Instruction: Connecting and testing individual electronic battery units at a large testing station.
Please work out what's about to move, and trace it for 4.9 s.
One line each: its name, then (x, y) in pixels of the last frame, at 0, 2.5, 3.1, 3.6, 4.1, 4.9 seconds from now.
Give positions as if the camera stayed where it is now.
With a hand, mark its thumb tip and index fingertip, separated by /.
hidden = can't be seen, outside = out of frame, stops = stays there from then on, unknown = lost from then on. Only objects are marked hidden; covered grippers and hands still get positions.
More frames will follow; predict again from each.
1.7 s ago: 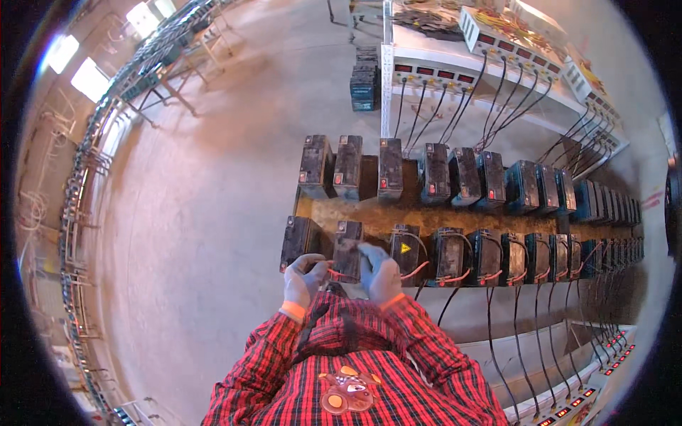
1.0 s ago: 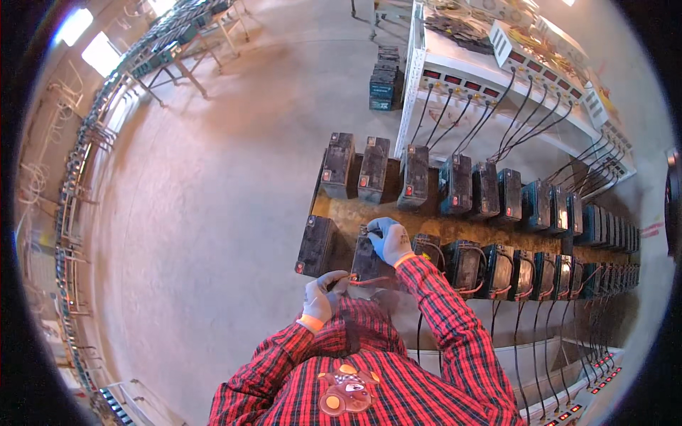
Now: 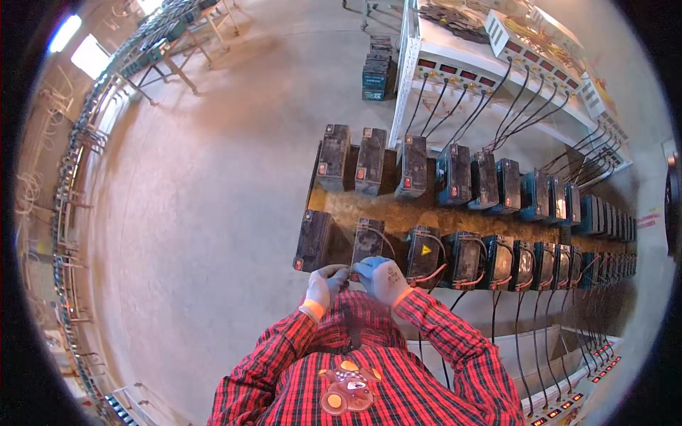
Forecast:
black test cable with red and black clip leads: (356, 277) (385, 342) stops
black test cable with red and black clip leads: hidden (379, 379) (346, 390) (321, 396) (337, 387) (343, 379)

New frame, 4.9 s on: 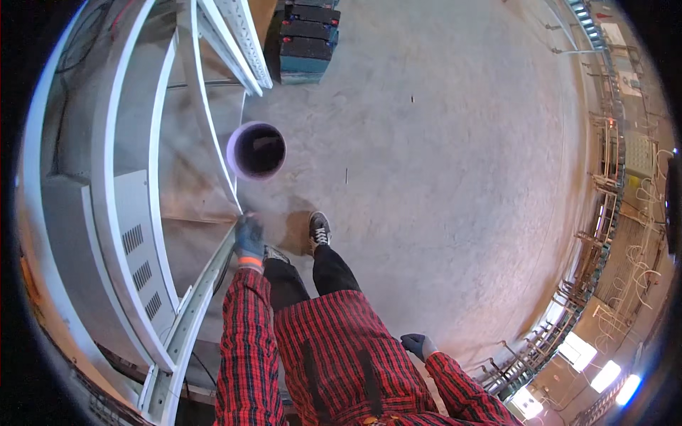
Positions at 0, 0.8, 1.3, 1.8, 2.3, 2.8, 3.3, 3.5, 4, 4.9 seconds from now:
black test cable with red and black clip leads: (224, 275) (223, 274) (241, 309) (318, 287) (305, 298) (241, 323) (250, 340) (253, 345) (277, 370) (311, 398)
left hand: (243, 220)/(244, 217) (244, 211)/(245, 210) (286, 242)/(290, 243) (374, 278)/(390, 284) (356, 309)/(386, 322) (343, 404)/(356, 401) (326, 387)/(319, 380) outside unknown
right hand: (402, 339)/(401, 339) (402, 361)/(398, 360) (398, 346)/(395, 343) unknown

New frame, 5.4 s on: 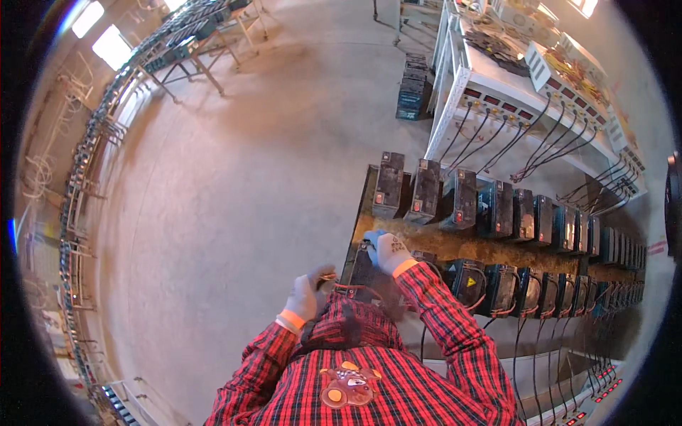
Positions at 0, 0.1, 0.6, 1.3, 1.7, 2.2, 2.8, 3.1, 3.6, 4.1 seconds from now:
black test cable with red and black clip leads: (360, 288) (358, 290) (357, 293) (346, 285) (346, 292) (346, 291) (416, 410) stops
left hand: (328, 284)/(329, 272) (330, 288)/(332, 275) (331, 295)/(336, 284) (340, 291)/(340, 279) (324, 293)/(324, 285) (320, 294)/(321, 287) (331, 297)/(333, 293) (379, 336)/(388, 334) unknown
right hand: (371, 247)/(367, 237) (369, 247)/(366, 238) (368, 248)/(367, 242) (351, 294)/(349, 284) (354, 296)/(354, 284) (356, 293)/(352, 286) (374, 340)/(381, 337) outside unknown

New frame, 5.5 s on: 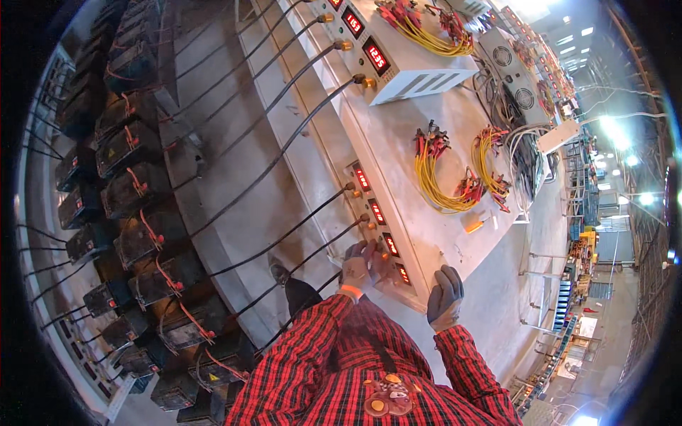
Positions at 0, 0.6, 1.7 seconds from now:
left hand: (378, 257)/(372, 241) (389, 262)/(379, 244) (388, 292)/(381, 273)

